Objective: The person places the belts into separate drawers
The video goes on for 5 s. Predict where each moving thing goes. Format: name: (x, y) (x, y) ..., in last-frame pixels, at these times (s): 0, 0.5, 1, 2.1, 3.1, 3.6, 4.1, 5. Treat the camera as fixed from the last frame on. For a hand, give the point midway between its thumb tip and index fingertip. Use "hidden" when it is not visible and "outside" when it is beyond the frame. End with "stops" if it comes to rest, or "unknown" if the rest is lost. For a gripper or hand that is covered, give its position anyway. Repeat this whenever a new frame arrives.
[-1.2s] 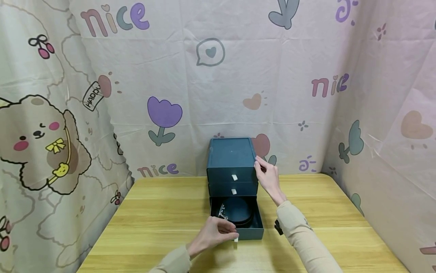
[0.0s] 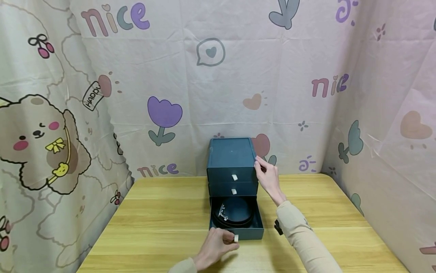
dark teal drawer with white pull tab: (238, 231) (238, 231) (238, 229) (237, 223) (237, 217) (236, 215) (236, 213) (236, 209)
left hand: (235, 248) (235, 245) (234, 241) (233, 234) (232, 227) (232, 225) (232, 223) (231, 216)

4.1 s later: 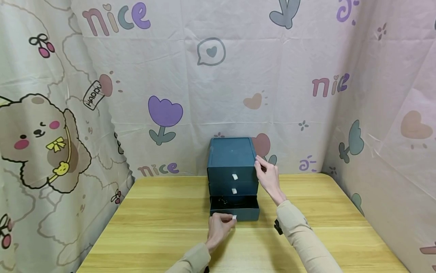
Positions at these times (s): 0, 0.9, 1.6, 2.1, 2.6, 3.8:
dark teal drawer with white pull tab: (236, 212) (236, 208) (236, 206) (235, 204) stops
left hand: (232, 222) (231, 216) (231, 213) (231, 211) (230, 209) (230, 207)

